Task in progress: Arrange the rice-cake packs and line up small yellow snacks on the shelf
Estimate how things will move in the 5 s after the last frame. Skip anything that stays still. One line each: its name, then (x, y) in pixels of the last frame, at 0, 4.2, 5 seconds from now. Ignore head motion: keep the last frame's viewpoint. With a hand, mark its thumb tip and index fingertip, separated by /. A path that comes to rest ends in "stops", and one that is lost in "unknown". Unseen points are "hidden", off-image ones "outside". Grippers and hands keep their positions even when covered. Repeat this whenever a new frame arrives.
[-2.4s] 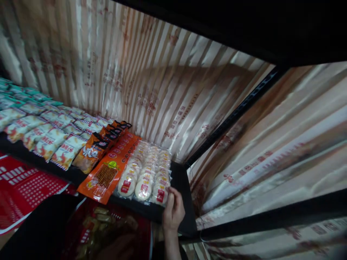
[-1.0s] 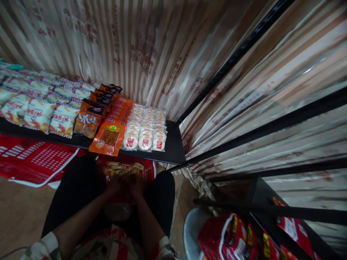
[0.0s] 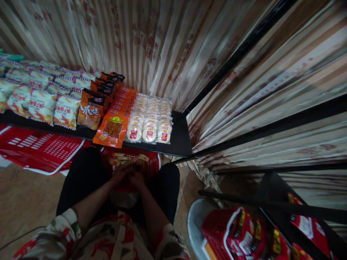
red plastic basket of snacks: (130, 166) (131, 175) (134, 177)
left hand: (130, 168)/(130, 170) (125, 181)/(124, 177) unknown

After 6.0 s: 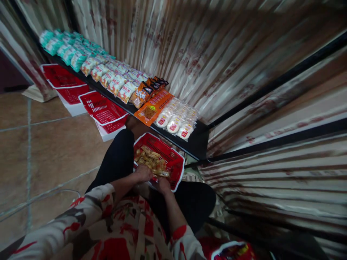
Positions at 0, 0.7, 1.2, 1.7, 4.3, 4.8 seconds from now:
red plastic basket of snacks: (158, 161) (164, 165) (170, 170) (173, 174) (196, 129) (196, 129)

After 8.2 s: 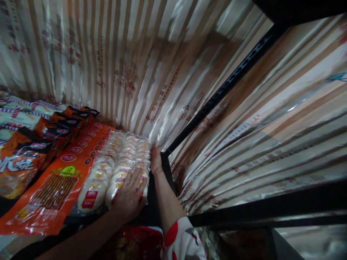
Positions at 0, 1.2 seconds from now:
right hand: (161, 148)/(151, 144) (163, 171)/(157, 164)

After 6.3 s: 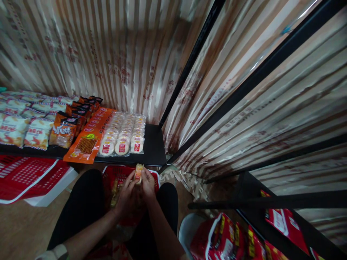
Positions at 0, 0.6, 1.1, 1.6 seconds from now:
small yellow wrapped snack: (139, 173) (146, 156) (148, 151) (152, 146)
left hand: (134, 186)/(139, 180) (142, 169)/(147, 159) (145, 161)/(148, 153) (152, 149)/(153, 147)

